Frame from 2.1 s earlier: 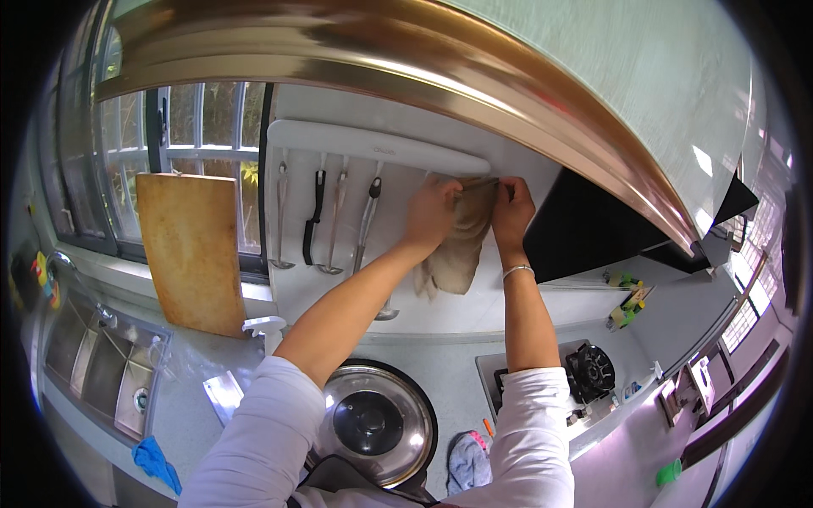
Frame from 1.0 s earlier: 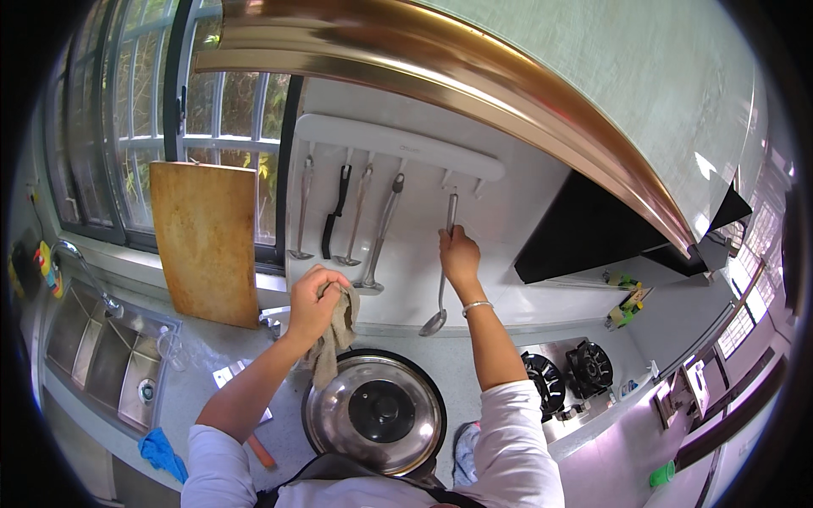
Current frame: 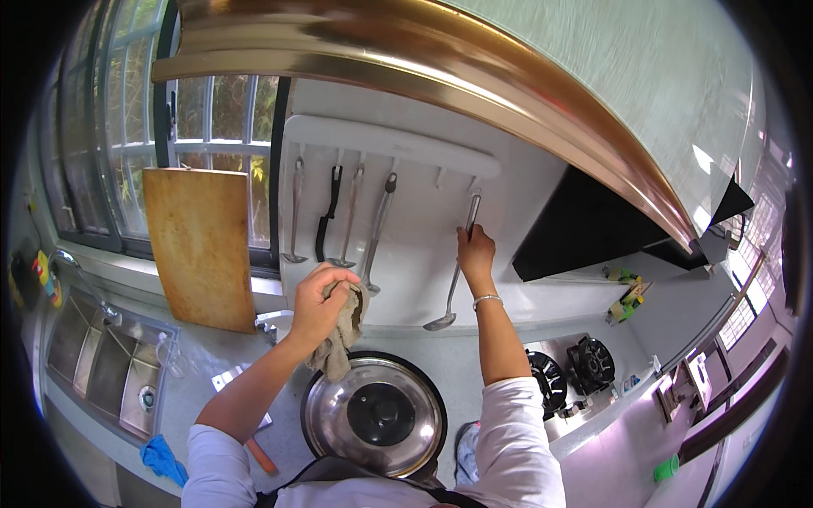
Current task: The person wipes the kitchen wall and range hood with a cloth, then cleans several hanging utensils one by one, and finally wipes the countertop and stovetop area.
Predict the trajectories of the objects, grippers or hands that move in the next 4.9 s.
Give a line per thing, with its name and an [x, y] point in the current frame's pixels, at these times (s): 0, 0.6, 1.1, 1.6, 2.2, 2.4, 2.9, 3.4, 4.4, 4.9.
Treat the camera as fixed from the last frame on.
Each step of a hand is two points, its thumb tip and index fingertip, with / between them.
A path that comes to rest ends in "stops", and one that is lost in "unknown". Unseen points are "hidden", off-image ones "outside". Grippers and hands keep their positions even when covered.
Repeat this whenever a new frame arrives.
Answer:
grey-brown cloth: [340, 330] [346, 333] [347, 334] [387, 280] [433, 232] [436, 220] [430, 255] [428, 242] [437, 247] [432, 248]
long steel ladle: [459, 264] [454, 270] [455, 269] [437, 260] stops
left hand: [343, 285]/[353, 281] [347, 288]/[358, 284] [350, 290]/[360, 285] [406, 233]/[401, 228] [427, 185]/[435, 173] [425, 200]/[437, 182] [418, 223]/[425, 212] [425, 195]/[436, 182] [421, 229]/[429, 220] [430, 204]/[435, 190]
right hand: [460, 229]/[467, 239] [453, 235]/[460, 245] [454, 234]/[463, 244] [414, 258]/[412, 246] [472, 181]/[470, 171] [457, 194]/[451, 181] [442, 189]/[438, 182] [457, 199]/[455, 193] [454, 189]/[449, 185] [461, 212]/[456, 207]

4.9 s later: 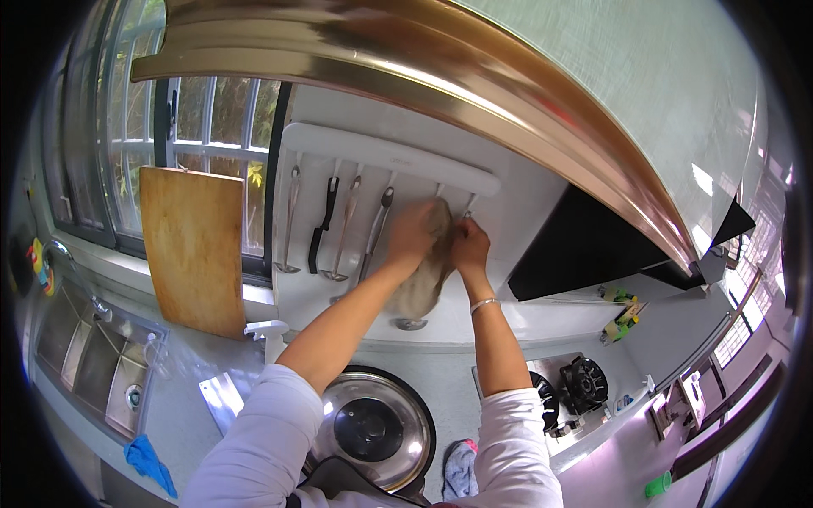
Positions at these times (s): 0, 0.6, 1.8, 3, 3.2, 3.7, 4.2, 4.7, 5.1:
grey-brown cloth: [427, 264] [429, 266] [438, 259] [458, 237] [418, 292] [413, 235] [406, 268] [382, 332] [366, 318]
left hand: [427, 220]/[432, 206] [429, 214]/[437, 198] [418, 210]/[422, 196] [434, 225]/[444, 214] [405, 258]/[409, 246] [400, 253]/[406, 236] [405, 238]/[406, 219] [384, 302]/[385, 286] [354, 313]/[358, 290]
right hand: [458, 228]/[454, 223] [458, 227]/[455, 224] [486, 212]/[483, 201] [481, 228]/[481, 218] [457, 258]/[458, 243] [422, 233]/[438, 212] [418, 218]/[420, 190] [384, 277]/[382, 253] [380, 243]/[389, 241]

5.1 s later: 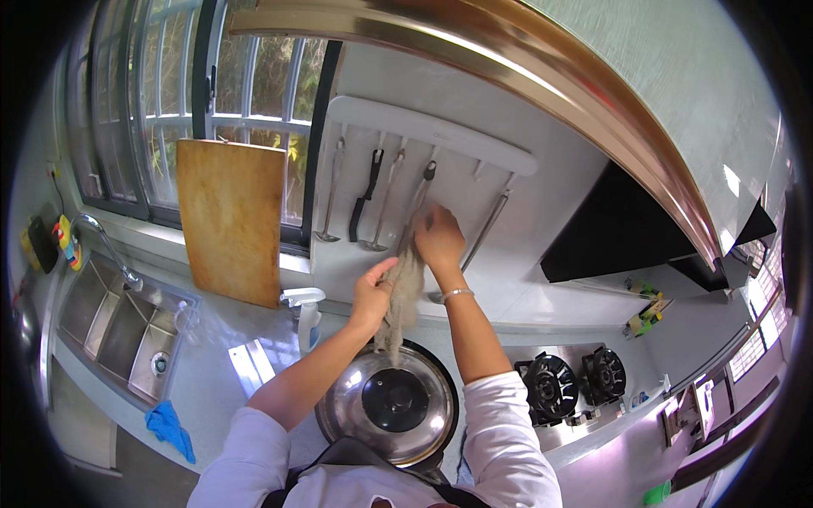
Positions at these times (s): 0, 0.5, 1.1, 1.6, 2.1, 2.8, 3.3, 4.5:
grey-brown cloth: [403, 290] [341, 304] [332, 322] [329, 328] [336, 338] [324, 337] [331, 320] [412, 242]
steel wok spatula: [415, 210] [407, 222] [418, 264] [441, 267] [452, 280] [465, 261] [445, 231] [445, 231]
left hand: [392, 284]/[396, 262] [335, 284]/[337, 255] [321, 299]/[323, 271] [322, 312]/[325, 284] [329, 317]/[333, 290] [313, 317]/[317, 292] [339, 288]/[347, 271] [422, 195]/[427, 187]
right hand: [420, 217]/[429, 216] [412, 205]/[423, 206] [424, 212]/[420, 217] [436, 210]/[435, 216] [461, 216]/[453, 220] [472, 220]/[465, 226] [448, 231]/[457, 220] [447, 172]/[443, 164]

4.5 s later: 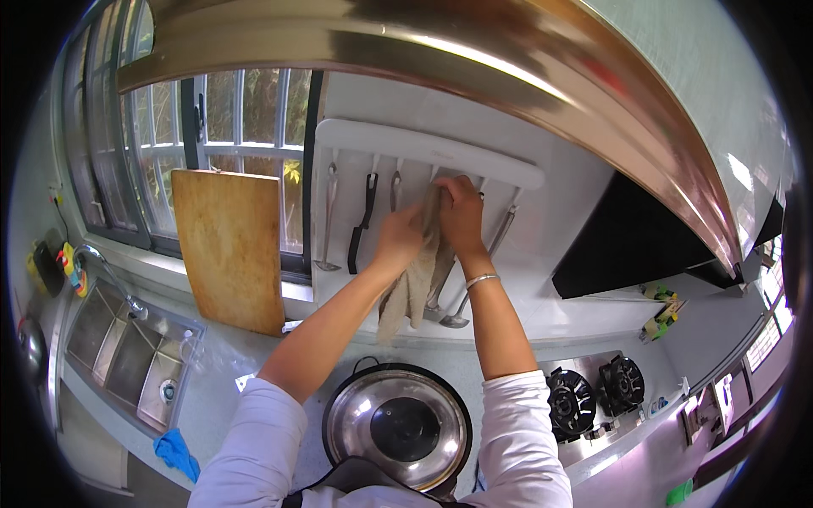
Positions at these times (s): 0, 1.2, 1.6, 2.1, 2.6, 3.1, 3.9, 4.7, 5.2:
grey-brown cloth: [417, 267] [425, 255] [434, 265] [433, 255] [394, 309] [433, 247] [421, 266] [430, 255] [427, 258]
left hand: [425, 216]/[429, 208] [422, 215]/[430, 195] [422, 243]/[429, 217] [419, 240]/[430, 213] [411, 276]/[427, 257] [413, 209]/[423, 184] [429, 199]/[435, 185] [422, 212]/[429, 197] [422, 213]/[428, 198]
right hand: [449, 190]/[444, 182] [443, 225]/[438, 217] [450, 195]/[443, 186] [452, 204]/[451, 197] [416, 290]/[417, 289] [478, 199]/[473, 189] [448, 219]/[441, 211] stops

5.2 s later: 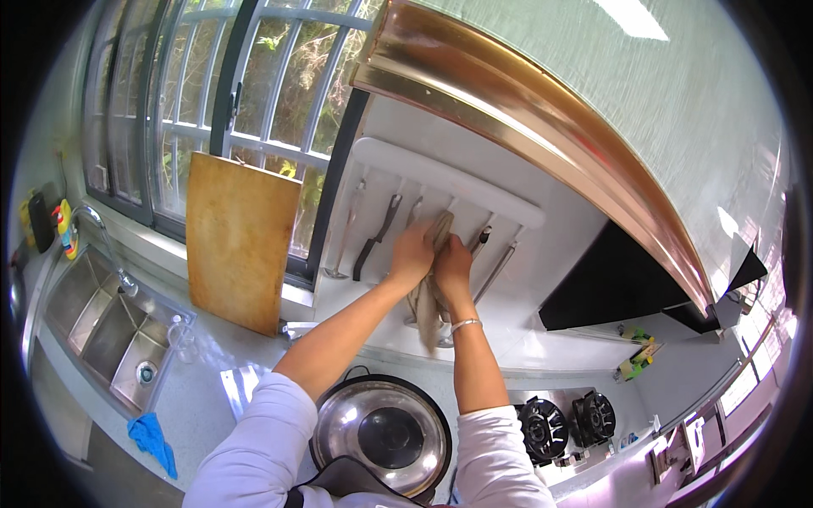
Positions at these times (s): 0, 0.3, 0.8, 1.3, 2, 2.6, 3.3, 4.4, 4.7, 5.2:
grey-brown cloth: [429, 279] [464, 229] [301, 419] [161, 378] [154, 350] [252, 344] [420, 251] [425, 268] [413, 278] [422, 269]
small steel skimmer spoon: [412, 216] [412, 216] [412, 216] [395, 257] [438, 265] [422, 209] stops
left hand: [431, 237]/[438, 224] [454, 223]/[464, 209] [287, 348]/[295, 329] [134, 344]/[134, 325] [142, 324]/[144, 309] [272, 298]/[289, 283] [404, 238]/[416, 214] [412, 267]/[421, 250] [404, 256]/[412, 241] [414, 241]/[427, 219]
right hand: [450, 242]/[446, 239] [488, 223]/[485, 214] [417, 280]/[415, 278] [408, 248]/[401, 251] [453, 259]/[446, 263] [325, 309]/[334, 269] [437, 224]/[437, 213] [446, 219]/[444, 212] [439, 255]/[439, 250] [448, 221]/[450, 216]

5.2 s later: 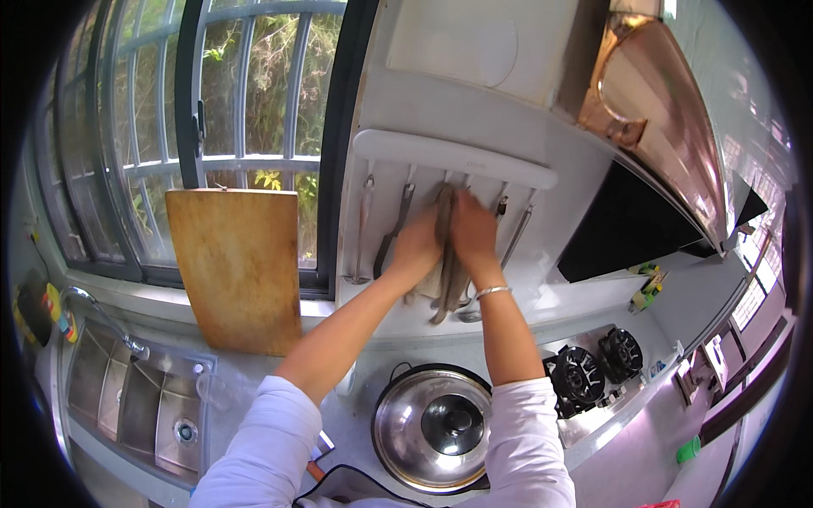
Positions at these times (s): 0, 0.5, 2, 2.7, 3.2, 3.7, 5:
grey-brown cloth: [445, 254] [438, 247] [410, 250] [411, 244] [404, 249] [420, 258] [426, 258]
left hand: [430, 228]/[438, 203] [423, 244]/[427, 221] [399, 230]/[404, 207] [390, 228]/[395, 206] [392, 218]/[397, 196] [421, 214]/[416, 188] [406, 230]/[419, 206]
right hand: [461, 201]/[460, 195] [447, 195]/[449, 187] [418, 188]/[425, 188] [426, 178]/[430, 177] [419, 176]/[425, 179] [446, 196]/[444, 199] [460, 204]/[459, 198]

